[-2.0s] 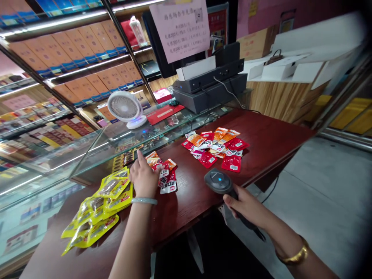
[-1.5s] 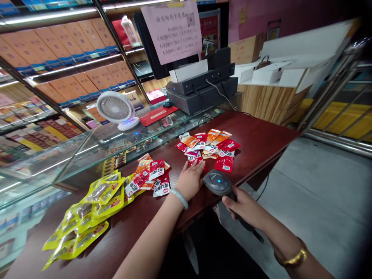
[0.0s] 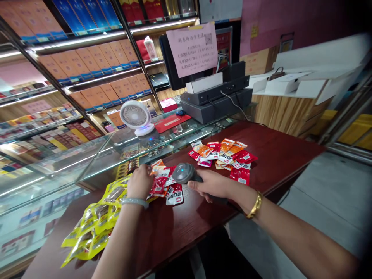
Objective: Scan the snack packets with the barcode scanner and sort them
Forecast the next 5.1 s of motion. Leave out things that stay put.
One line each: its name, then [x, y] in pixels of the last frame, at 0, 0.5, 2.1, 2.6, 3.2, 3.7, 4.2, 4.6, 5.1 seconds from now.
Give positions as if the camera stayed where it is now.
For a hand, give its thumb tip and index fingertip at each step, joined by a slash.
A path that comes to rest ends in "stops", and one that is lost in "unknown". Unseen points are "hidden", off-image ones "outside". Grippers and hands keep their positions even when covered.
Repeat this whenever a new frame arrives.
handheld barcode scanner: [188, 176] [218, 171] [215, 158] [197, 160] [216, 152] [216, 157] [201, 169] [222, 163] [222, 167]
orange snack packet: [202, 150] [201, 146] [169, 160] stops
red and white snack packet: hidden hidden [190, 151] [183, 163] hidden hidden hidden hidden hidden
red and white snack packet: hidden hidden hidden hidden [194, 148] [184, 151] [163, 171] [161, 176] [161, 176]
left hand: [157, 171]/[152, 169] [208, 149]/[196, 152] [189, 152]/[188, 154] [173, 159]/[175, 160] [194, 149]/[190, 157] [183, 155]/[181, 156] [163, 169]/[161, 170] [194, 159]/[185, 161] [203, 159]/[192, 157]
right hand: [186, 184]/[194, 185] [215, 174]/[219, 177] [211, 160]/[215, 165] [194, 162]/[201, 167] [215, 153]/[219, 160] [214, 157]/[217, 163] [199, 171]/[204, 176] [220, 164]/[222, 170] [220, 169]/[224, 174]

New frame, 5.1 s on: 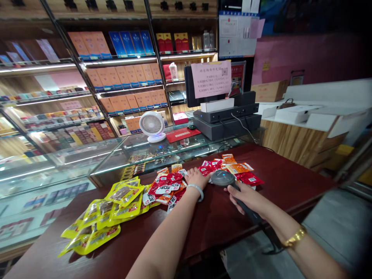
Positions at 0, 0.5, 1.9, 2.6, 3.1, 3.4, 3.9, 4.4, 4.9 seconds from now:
handheld barcode scanner: [227, 183] [228, 181] [227, 181] [234, 191] [235, 188] [232, 184] [226, 190] [237, 194] [237, 189]
red and white snack packet: [205, 172] [208, 183] [201, 181] [181, 179] [180, 177] [180, 177] hidden hidden hidden
magenta snack packet: hidden hidden hidden [211, 178] [211, 176] [206, 182] [192, 183] [195, 200] [195, 200]
left hand: [209, 173]/[198, 170] [210, 181]/[205, 180] [202, 181]/[195, 174] [179, 176]/[173, 169] [212, 180]/[203, 173] [203, 189]/[196, 180] [189, 193]/[182, 184] [215, 172]/[204, 174] [212, 187]/[203, 179]
right hand: [226, 185]/[228, 191] [225, 183]/[227, 189] [225, 183]/[226, 188] [233, 195]/[232, 200] [234, 192]/[234, 197] [231, 186]/[232, 192] [225, 193]/[226, 198] [237, 196]/[237, 203] [237, 192]/[238, 199]

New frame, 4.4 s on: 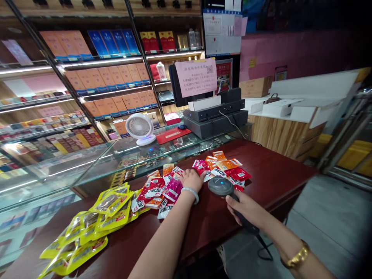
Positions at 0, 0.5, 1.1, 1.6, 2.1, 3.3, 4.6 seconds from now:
handheld barcode scanner: [226, 191] [225, 187] [215, 192] [220, 190] [223, 190] [208, 203] [221, 202]
red and white snack packet: [206, 175] [202, 181] [182, 182] [180, 177] [180, 177] [180, 177] hidden
orange snack packet: hidden hidden [207, 166] [207, 166] [208, 166] [165, 187] hidden
magenta snack packet: [199, 165] [199, 165] [199, 165] [199, 165] [199, 165] [199, 165] [187, 179]
left hand: [205, 172]/[195, 174] [203, 186]/[195, 180] [179, 190]/[174, 182] [204, 165]/[197, 171] [201, 168]/[198, 173] [159, 184]/[156, 181] [183, 183]/[176, 173]
right hand: [224, 194]/[226, 200] [223, 190]/[226, 197] [215, 197]/[217, 201] [220, 196]/[222, 202] [224, 194]/[227, 202] [208, 211]/[210, 215] [219, 209]/[223, 219]

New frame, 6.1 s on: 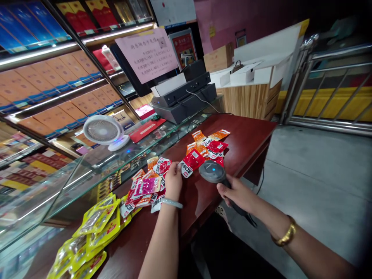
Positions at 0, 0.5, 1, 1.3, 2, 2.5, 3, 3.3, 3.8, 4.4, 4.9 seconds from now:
handheld barcode scanner: [217, 177] [208, 177] [208, 177] [215, 175] [208, 171] [219, 165] [220, 159] [218, 158] [219, 162] [221, 159] [213, 157]
red and white snack packet: [191, 164] [170, 173] [155, 173] [155, 173] [155, 173] [155, 173] hidden hidden hidden hidden hidden
orange snack packet: [193, 148] [193, 148] [193, 148] [191, 151] [169, 158] [159, 166] stops
orange snack packet: hidden [200, 152] [200, 152] [200, 152] [200, 152] [199, 150] [192, 153] [190, 153] [173, 165] stops
orange snack packet: hidden hidden hidden hidden hidden hidden hidden hidden [198, 152] [197, 155] [187, 156]
left hand: [180, 165]/[181, 167] [164, 169]/[167, 168] [185, 155]/[179, 156] [190, 157]/[183, 157] [166, 157]/[164, 157] [204, 160]/[203, 147] [183, 159]/[191, 157] [176, 160]/[185, 159] [152, 156]/[157, 154] [194, 157]/[192, 156] [182, 158]/[179, 156]
right hand: [215, 184]/[219, 187] [206, 184]/[212, 189] [206, 183]/[211, 187] [212, 182]/[217, 185] [205, 178]/[212, 184] [217, 171]/[222, 177] [218, 164]/[222, 171] [217, 161]/[220, 169] [219, 165]/[222, 173] [218, 163]/[221, 169] [211, 161]/[216, 168]

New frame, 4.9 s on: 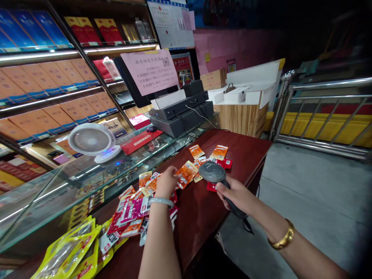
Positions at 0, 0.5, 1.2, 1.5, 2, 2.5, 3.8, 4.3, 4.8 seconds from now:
handheld barcode scanner: [216, 177] [228, 195] [237, 196] [235, 194] [228, 191] [240, 195] [206, 205] [238, 197] [221, 197]
orange snack packet: [186, 174] [187, 177] [179, 179] [179, 179] [179, 179] [179, 179] [179, 179] [179, 179] hidden
red and white snack packet: hidden [218, 171] [210, 178] [210, 178] [195, 188] [174, 202] hidden hidden hidden
red and white snack packet: [212, 187] [212, 187] [212, 187] [212, 187] [212, 187] [212, 187] [173, 195] [159, 186] [159, 186]
left hand: [179, 175]/[177, 173] [190, 175]/[185, 173] [194, 177]/[193, 175] [206, 176]/[197, 176] [197, 189]/[189, 183] [178, 189]/[168, 187] [178, 178]/[169, 177] [208, 167]/[200, 169] [187, 175]/[182, 176]
right hand: [215, 183]/[218, 189] [228, 204]/[228, 205] [236, 204]/[238, 207] [234, 200]/[236, 206] [227, 198]/[229, 203] [239, 203]/[244, 210] [205, 217]/[205, 212] [238, 206]/[238, 208] [220, 205]/[222, 208]

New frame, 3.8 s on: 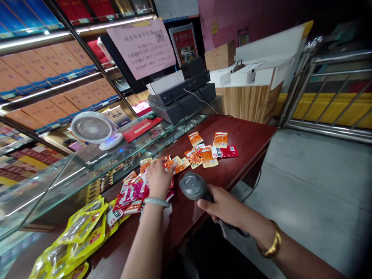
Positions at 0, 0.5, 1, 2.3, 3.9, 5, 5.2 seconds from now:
handheld barcode scanner: [197, 191] [231, 184] [212, 183] [210, 181] [213, 178] [216, 159] [213, 163]
red and white snack packet: [169, 180] [155, 172] [155, 172] hidden hidden hidden hidden
orange snack packet: [194, 157] [196, 154] [186, 160] [154, 169] hidden hidden hidden
orange snack packet: [208, 156] [208, 156] [208, 156] [179, 158] [161, 166] stops
red and white snack packet: hidden hidden [201, 154] [201, 154] [189, 156] [150, 181] [150, 181]
orange snack packet: [195, 139] [195, 139] [195, 139] [195, 139] [195, 139] [202, 144] [195, 147]
left hand: [173, 164]/[165, 163] [204, 154]/[197, 156] [183, 162]/[178, 163] [177, 159]/[179, 160] [189, 155]/[185, 157] [197, 145]/[195, 146] [189, 150]/[188, 150]
right hand: [194, 202]/[196, 197] [228, 192]/[230, 193] [209, 191]/[213, 193] [207, 190]/[213, 192] [209, 187]/[214, 188] [212, 163]/[217, 167] [209, 168]/[213, 173]

